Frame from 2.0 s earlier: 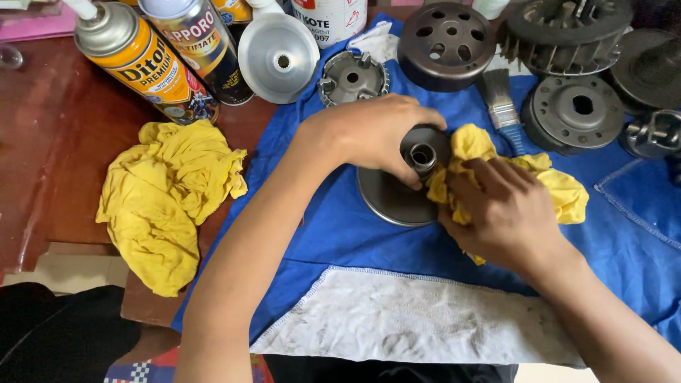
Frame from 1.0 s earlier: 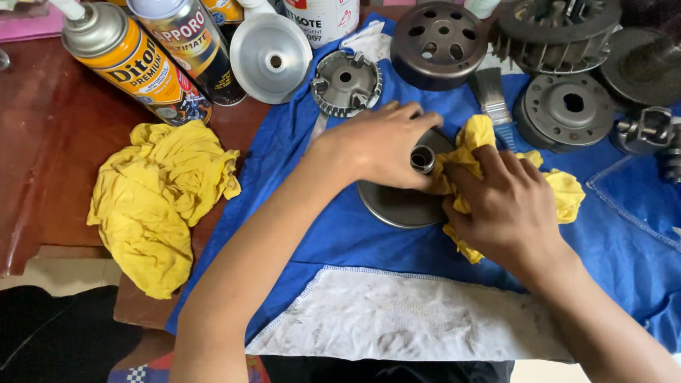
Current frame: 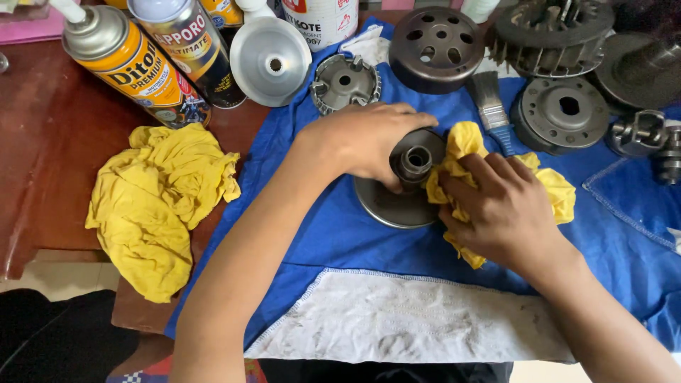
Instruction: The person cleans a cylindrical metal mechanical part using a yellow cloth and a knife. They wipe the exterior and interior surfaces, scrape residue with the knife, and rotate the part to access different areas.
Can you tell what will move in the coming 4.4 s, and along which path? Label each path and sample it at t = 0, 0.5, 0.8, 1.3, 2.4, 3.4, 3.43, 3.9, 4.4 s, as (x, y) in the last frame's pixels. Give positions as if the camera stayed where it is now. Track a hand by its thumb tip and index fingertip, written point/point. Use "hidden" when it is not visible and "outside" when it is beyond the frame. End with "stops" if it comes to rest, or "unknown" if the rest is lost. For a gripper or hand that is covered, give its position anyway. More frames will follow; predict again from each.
dark metal pulley disc with cylindrical shaft: (404, 179) (406, 178) (405, 178) (408, 179) (397, 174) (396, 168) stops
yellow cloth: (490, 181) (481, 187) (484, 182) (483, 183) (473, 181) stops
left hand: (389, 193)/(428, 125) (392, 184)/(436, 149) (399, 191)/(427, 125) (408, 196)/(429, 136) (388, 194)/(428, 130) (398, 187)/(420, 136) (394, 187)/(419, 135) (412, 186)/(409, 105) (415, 176)/(387, 117)
right hand: (447, 206)/(447, 177) (425, 233)/(419, 203) (459, 191)/(450, 155) (432, 231)/(426, 205) (439, 209)/(439, 177) (441, 180)/(448, 149) (443, 177)/(449, 145) (439, 202)/(444, 166) (437, 205)/(436, 172)

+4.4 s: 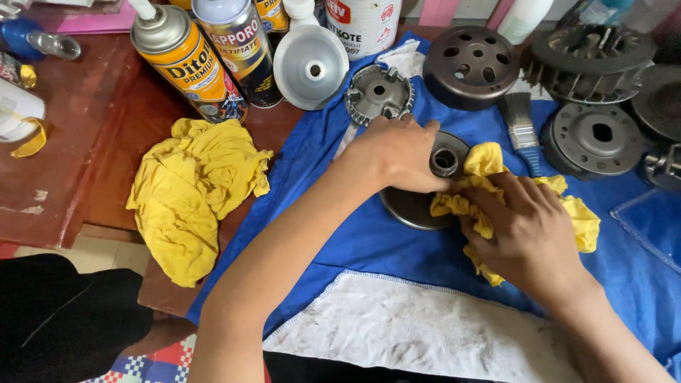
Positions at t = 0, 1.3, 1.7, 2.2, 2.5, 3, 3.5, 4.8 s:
dark metal pulley disc with cylindrical shaft: (430, 180) (432, 186) (431, 185) (433, 183) (434, 183) (433, 184) (431, 187) (434, 193)
left hand: (447, 190)/(422, 132) (460, 199)/(416, 143) (463, 179)/(401, 171) (465, 177)/(472, 125) (466, 177)/(453, 117) (463, 180)/(473, 121) (462, 179)/(467, 139) (463, 202)/(477, 147)
right hand: (469, 220)/(470, 188) (488, 200)/(500, 166) (482, 200)/(491, 165) (474, 215)/(480, 180) (496, 199)/(502, 167) (459, 241)/(450, 207) (486, 195)/(493, 165) (471, 244)/(456, 213)

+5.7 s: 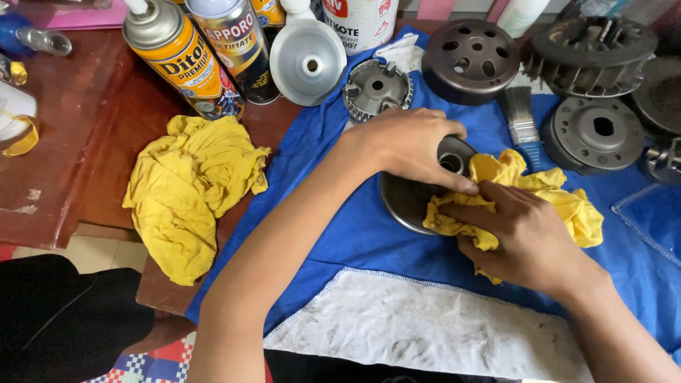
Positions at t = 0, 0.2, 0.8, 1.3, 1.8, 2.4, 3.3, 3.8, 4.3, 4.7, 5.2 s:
dark metal pulley disc with cylindrical shaft: (432, 186) (428, 184) (426, 185) (426, 186) (427, 183) (427, 181) (442, 174) stops
yellow cloth: (514, 200) (509, 200) (509, 198) (507, 200) (512, 207) (504, 202) (505, 208) (535, 164) (496, 175) (511, 166) (507, 171)
left hand: (470, 198)/(456, 135) (472, 191)/(449, 127) (470, 178)/(446, 128) (466, 198)/(455, 129) (446, 204)/(429, 140) (439, 204)/(435, 130) (429, 19)/outside unknown
right hand: (469, 243)/(449, 212) (476, 224)/(471, 186) (471, 252)/(454, 211) (462, 230)/(467, 200) (470, 231)/(480, 175) (444, 239)/(434, 202) (427, 231)/(429, 201) (484, 127)/(489, 83) (415, 142)/(421, 137) (503, 71)/(486, 79) (455, 88)/(447, 115)

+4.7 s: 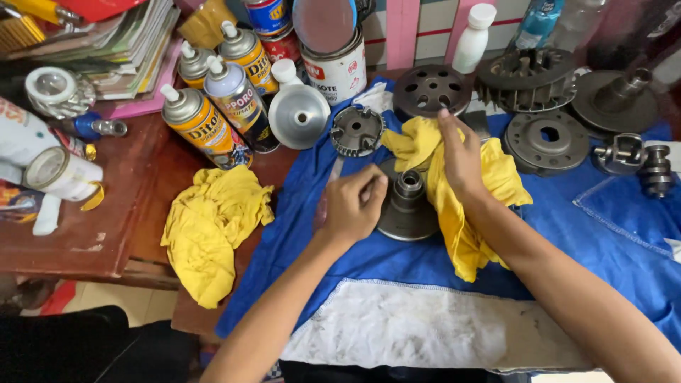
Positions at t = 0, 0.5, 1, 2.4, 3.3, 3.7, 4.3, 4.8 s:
dark metal pulley disc with cylindrical shaft: (409, 200) (409, 200) (409, 200) (409, 200) (393, 224) (393, 225) (383, 208) (391, 209)
yellow cloth: (464, 191) (460, 196) (444, 202) (433, 198) (439, 210) (439, 214) (436, 217) (442, 216)
left hand: (382, 176)/(377, 192) (383, 200)/(378, 217) (395, 212)/(370, 227) (345, 201)/(353, 187) (384, 218)/(375, 222) (398, 227)/(375, 184) (406, 232)/(386, 213) (398, 238)/(381, 183)
right hand: (435, 119)/(428, 126) (403, 136)/(401, 158) (393, 157)/(373, 175) (389, 179)/(380, 163) (374, 200)/(362, 171) (378, 187)/(377, 155) (418, 188)/(414, 157) (419, 225)/(393, 163)

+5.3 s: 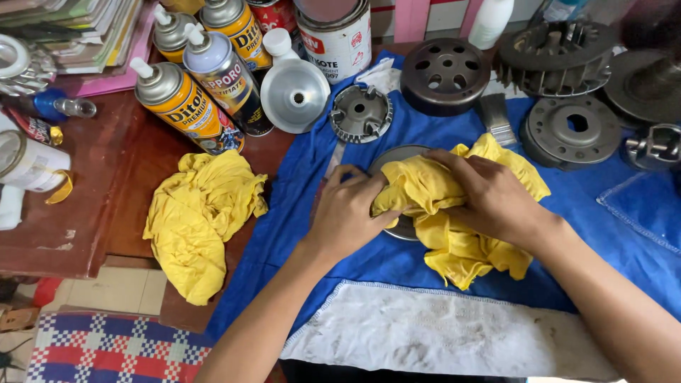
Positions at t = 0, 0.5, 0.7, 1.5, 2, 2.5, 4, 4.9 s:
dark metal pulley disc with cylindrical shaft: (411, 197) (409, 204) (408, 197) (402, 193) (409, 191) (406, 191) (401, 187) (401, 187)
yellow cloth: (464, 209) (459, 208) (458, 207) (471, 194) (473, 205) (468, 210) stops
left hand: (400, 208)/(388, 183) (403, 212)/(391, 174) (401, 207)/(387, 176) (381, 206)/(389, 168) (380, 189)/(382, 184) (369, 188)/(383, 175) (392, 209)/(391, 182) (393, 209)/(398, 201)
right hand: (444, 213)/(434, 152) (430, 217)/(428, 139) (435, 217)/(425, 151) (479, 177)/(502, 137) (458, 249)/(428, 211) (425, 261)/(395, 213) (452, 251)/(409, 198) (444, 258)/(400, 203)

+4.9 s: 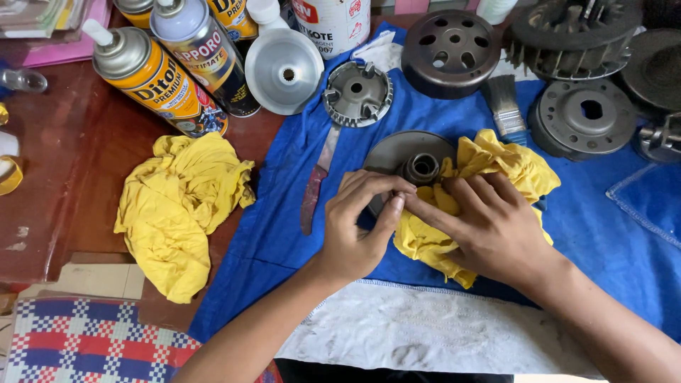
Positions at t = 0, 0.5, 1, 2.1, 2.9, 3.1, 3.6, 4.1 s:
left hand: (402, 201)/(408, 192) (404, 204)/(408, 191) (404, 202)/(409, 191) (401, 195)/(388, 200) (433, 241)/(442, 212) (430, 236)/(440, 202) (432, 237)/(440, 210) (429, 230)/(432, 190)
right hand: (448, 250)/(406, 192) (447, 247)/(409, 194) (447, 249)/(407, 192) (467, 213)/(481, 169) (454, 225)/(440, 189) (451, 227)/(442, 188) (453, 225)/(445, 191) (451, 226)/(441, 195)

